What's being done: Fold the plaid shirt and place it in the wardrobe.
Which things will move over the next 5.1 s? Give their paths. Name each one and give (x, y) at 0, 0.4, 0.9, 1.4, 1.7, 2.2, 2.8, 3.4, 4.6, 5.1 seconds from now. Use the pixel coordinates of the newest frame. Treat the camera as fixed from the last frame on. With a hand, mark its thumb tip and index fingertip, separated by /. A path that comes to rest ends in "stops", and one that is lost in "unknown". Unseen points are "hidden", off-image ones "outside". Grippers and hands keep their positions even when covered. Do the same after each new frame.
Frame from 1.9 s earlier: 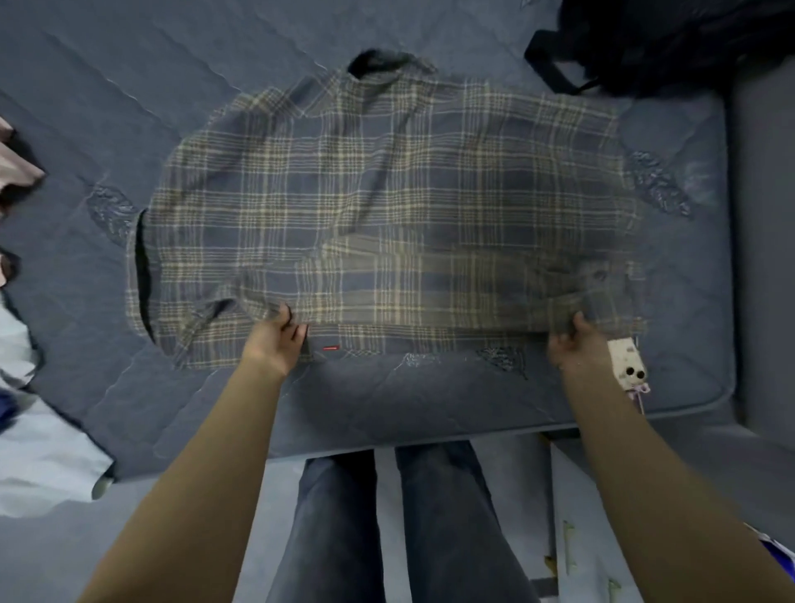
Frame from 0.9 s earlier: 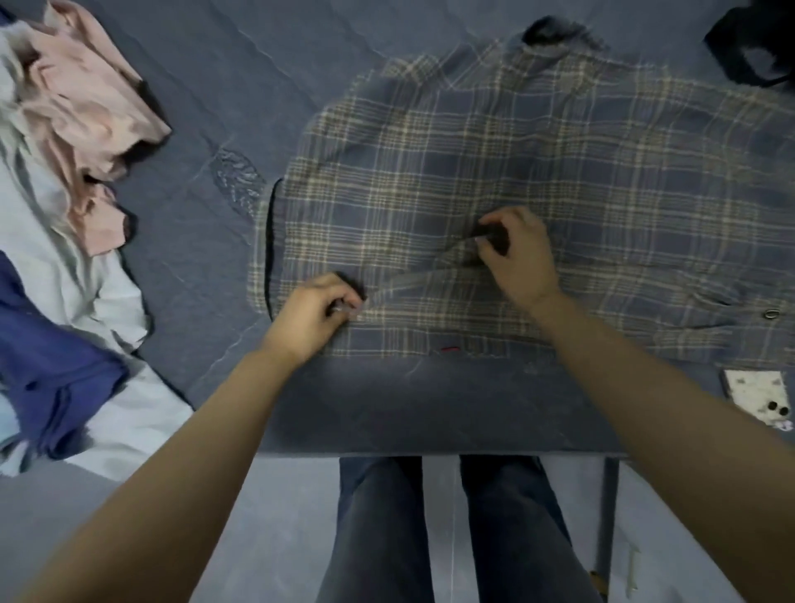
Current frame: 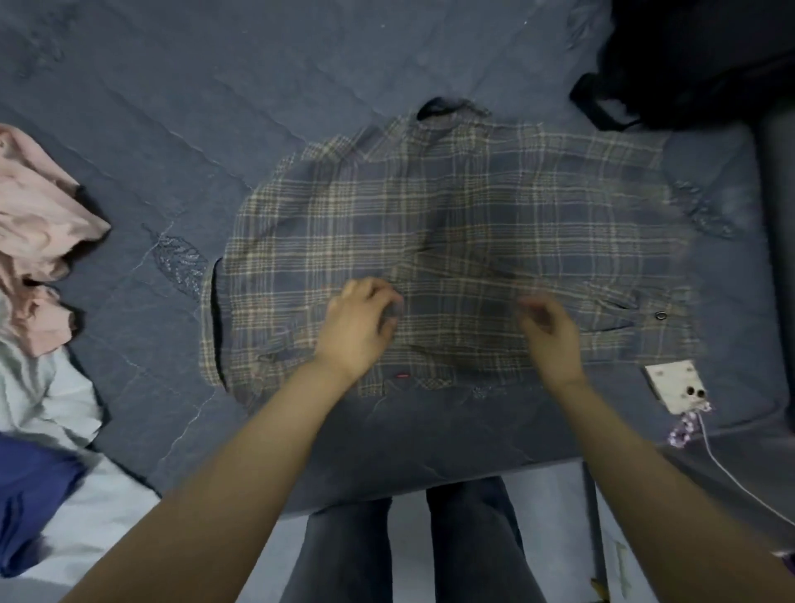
grey and yellow plaid shirt: (450, 255) (470, 255) (485, 248) (482, 246) (482, 245) (531, 273) (552, 264) (554, 262) (499, 249) (461, 246)
left hand: (395, 315)/(400, 297) (464, 261)/(460, 246) (473, 301)/(463, 267) (472, 300)/(457, 294) (506, 287)/(498, 249) (642, 241)/(680, 222) (617, 248)/(598, 248) (645, 212)/(643, 202) (542, 180)/(552, 164) (442, 225)/(442, 171)
right hand: (520, 317)/(518, 308) (616, 323)/(605, 335) (667, 309)/(688, 293) (642, 300)/(666, 298) (652, 291)/(659, 271) (657, 304)/(669, 297) (632, 353)/(638, 328) (695, 304)/(680, 307) (665, 25)/(641, 33) outside

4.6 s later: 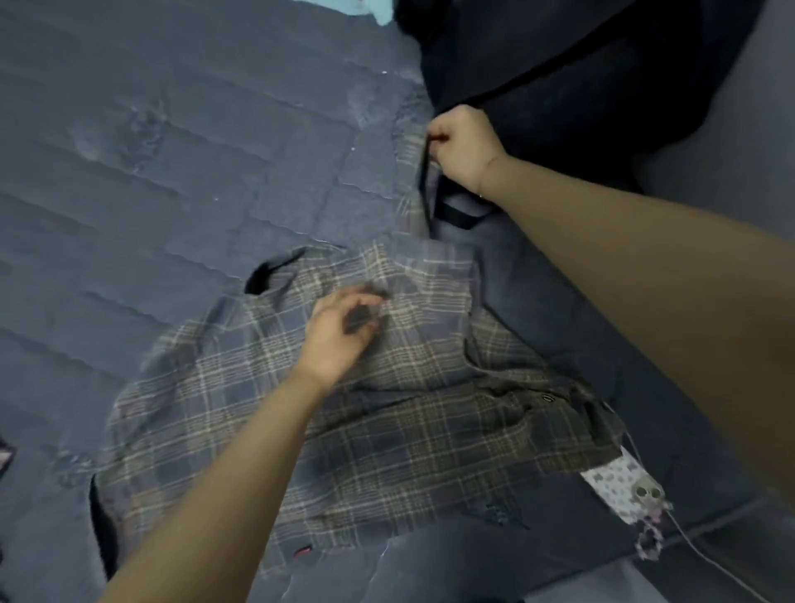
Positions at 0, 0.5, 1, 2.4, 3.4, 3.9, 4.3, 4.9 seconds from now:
grey and yellow plaid shirt: (348, 404) (305, 414) (316, 407) (330, 407) (332, 437) (331, 441) (324, 440) (275, 475)
left hand: (373, 322)/(379, 303) (311, 372)/(292, 323) (206, 302)/(197, 286) (280, 313)/(280, 303) (406, 413)/(375, 357) (314, 390)/(315, 369) (173, 374)/(168, 376) (143, 490)/(159, 476)
right hand: (441, 147)/(427, 156) (313, 33)/(292, 35) (328, 188)/(327, 189) (527, 241)/(518, 242) (447, 370)/(446, 324) (442, 371)/(443, 346) (262, 371)/(275, 372) (292, 470)/(291, 497)

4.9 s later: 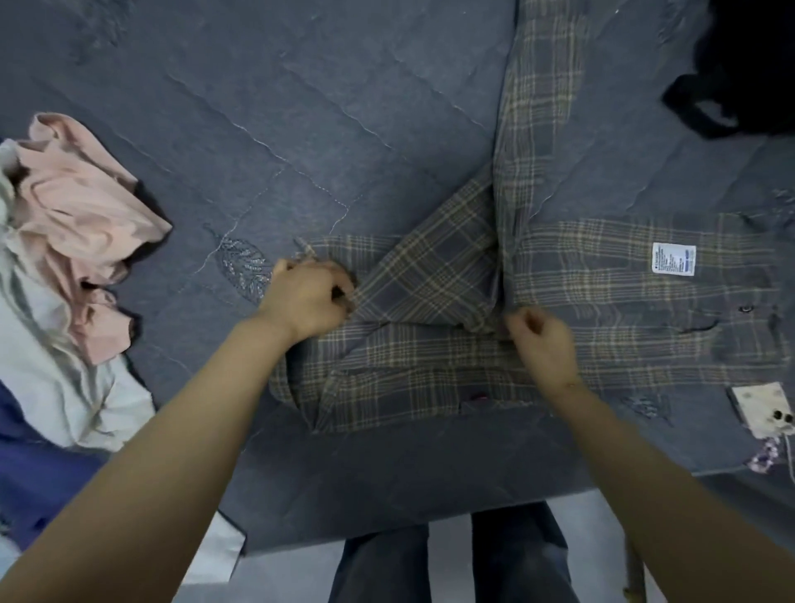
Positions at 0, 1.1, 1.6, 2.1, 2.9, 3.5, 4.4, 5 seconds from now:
grey and yellow plaid shirt: (509, 311) (522, 309) (523, 314) (528, 319) (548, 312) (552, 310) (564, 319) (544, 327)
left hand: (347, 297)/(358, 290) (414, 263)/(416, 275) (431, 327)/(423, 310) (441, 342)/(422, 361) (486, 300)/(471, 295) (455, 328)/(424, 309) (447, 360)/(458, 386) (471, 369)/(439, 378)
right hand: (507, 316)/(517, 337) (556, 215)/(537, 231) (556, 330)/(571, 315) (603, 212)/(590, 218) (689, 291)/(681, 309) (698, 299)/(694, 314) (758, 284)/(739, 276) (737, 320)/(726, 367)

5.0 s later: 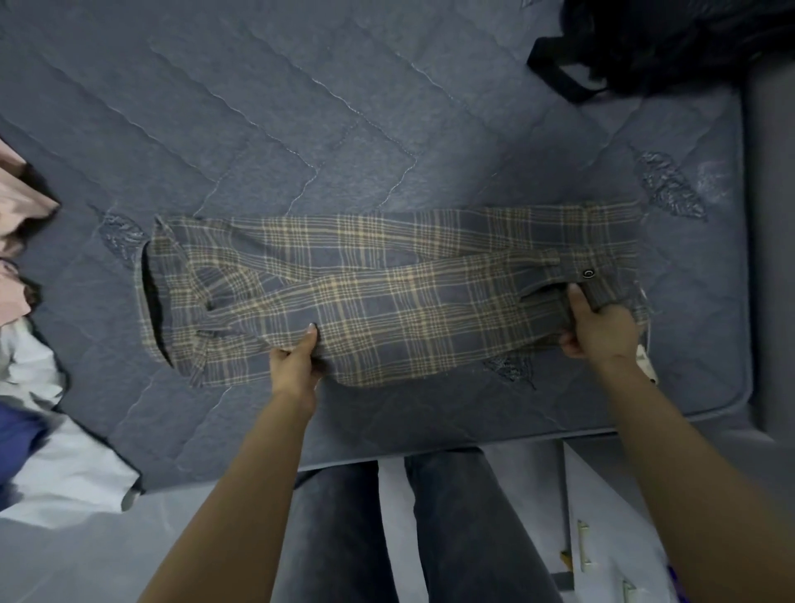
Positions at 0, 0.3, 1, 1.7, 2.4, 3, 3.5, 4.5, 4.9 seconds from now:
grey and yellow plaid shirt: (391, 292) (391, 293) (404, 283) (415, 279) (470, 289) (467, 296) (280, 288) (292, 293) (205, 338)
left hand: (319, 330)/(303, 340) (345, 302)/(328, 270) (384, 233)/(377, 219) (441, 272)/(425, 222) (622, 222)/(584, 211) (614, 204)/(618, 190) (213, 202)/(239, 190) (204, 252)/(191, 230) (124, 307)/(126, 309)
right hand: (574, 285)/(564, 330) (562, 288)/(574, 327) (585, 215)/(595, 212) (543, 252)/(561, 212) (590, 345)/(575, 354) (629, 309)/(636, 305) (260, 346)/(255, 311) (234, 362)/(214, 332) (273, 373)/(240, 366)

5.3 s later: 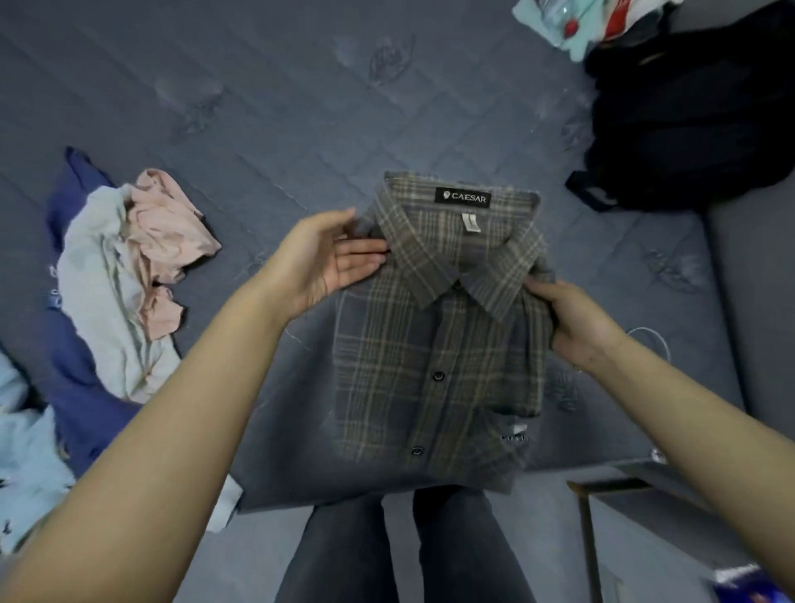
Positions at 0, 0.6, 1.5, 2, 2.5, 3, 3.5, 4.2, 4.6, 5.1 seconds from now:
grey and yellow plaid shirt: (441, 342) (424, 322) (420, 332) (420, 332) (420, 331) (424, 333) (317, 480) hidden hidden hidden
left hand: (357, 215)/(372, 229) (350, 384)/(352, 394) (329, 420)/(335, 429) (347, 386)/(347, 393) (391, 282)/(388, 294) (387, 289)/(377, 296) (269, 546)/(263, 505) unknown
right hand: (518, 281)/(500, 278) (466, 405)/(469, 405) (469, 449)/(478, 455) (467, 396)/(480, 413) (468, 276)/(465, 284) (454, 281)/(452, 279) (344, 438)/(337, 402) unknown

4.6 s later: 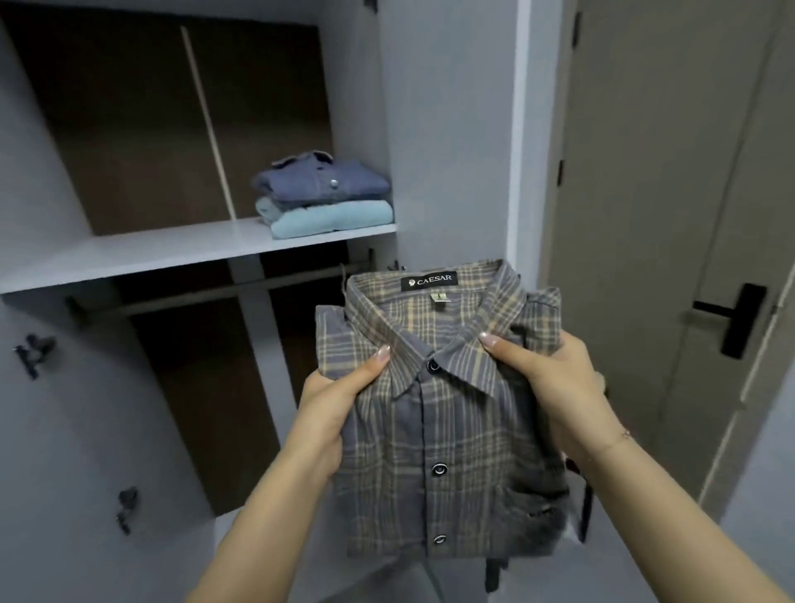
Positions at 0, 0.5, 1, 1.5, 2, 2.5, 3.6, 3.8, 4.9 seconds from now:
grey and yellow plaid shirt: (441, 416) (306, 240) (316, 158) (326, 186) (325, 165) (329, 160) (304, 162) (299, 162) hidden
left hand: (391, 356)/(384, 352) (257, 167)/(248, 170) (265, 72)/(264, 81) (278, 144)/(279, 153) (278, 150)/(261, 139) (285, 141)/(274, 143) (278, 171)/(273, 177) (275, 171)/(273, 176) (542, 427)/(575, 391)
right hand: (484, 337)/(488, 328) (320, 160)/(329, 160) (323, 64)/(323, 70) (323, 148)/(326, 153) (332, 145)/(336, 151) (332, 145)/(345, 153) (268, 167)/(268, 170) (273, 159)/(275, 160) (555, 462)/(613, 422)

